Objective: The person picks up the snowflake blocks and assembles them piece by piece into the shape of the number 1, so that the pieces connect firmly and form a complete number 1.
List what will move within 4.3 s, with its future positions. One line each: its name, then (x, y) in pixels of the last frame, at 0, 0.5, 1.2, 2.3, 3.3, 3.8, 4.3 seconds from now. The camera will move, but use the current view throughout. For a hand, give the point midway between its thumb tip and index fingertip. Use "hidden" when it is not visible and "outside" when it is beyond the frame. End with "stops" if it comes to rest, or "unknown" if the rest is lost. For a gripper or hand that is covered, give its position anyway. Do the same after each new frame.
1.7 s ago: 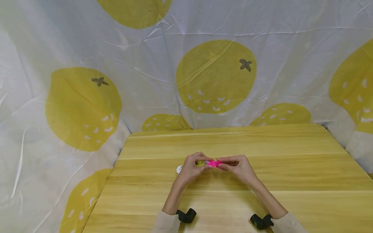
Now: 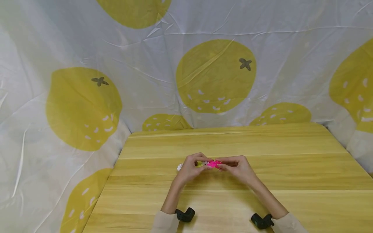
pink snowflake block: (217, 164) (217, 162) (210, 162) (210, 163) (211, 165) stops
brown snowflake block: hidden hidden (213, 163) (221, 162) (218, 166) stops

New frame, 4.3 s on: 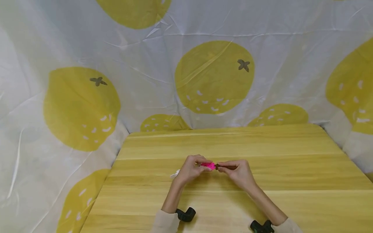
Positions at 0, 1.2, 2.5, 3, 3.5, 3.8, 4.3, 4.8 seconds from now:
multicolored snowflake block chain: (195, 166) (196, 165) (216, 165) (218, 161) (220, 159) stops
pink snowflake block: (212, 166) (212, 164) (219, 145) (219, 142) (221, 141) (222, 140) (220, 142) (219, 145)
brown snowflake block: (217, 166) (217, 163) (220, 139) (220, 135) (221, 135) (223, 135) (220, 137) (219, 141)
left hand: (209, 167) (209, 166) (213, 154) (212, 155) (216, 157) (217, 156) (218, 158) (218, 160)
right hand: (214, 167) (217, 163) (212, 166) (215, 162) (217, 159) (218, 158) stops

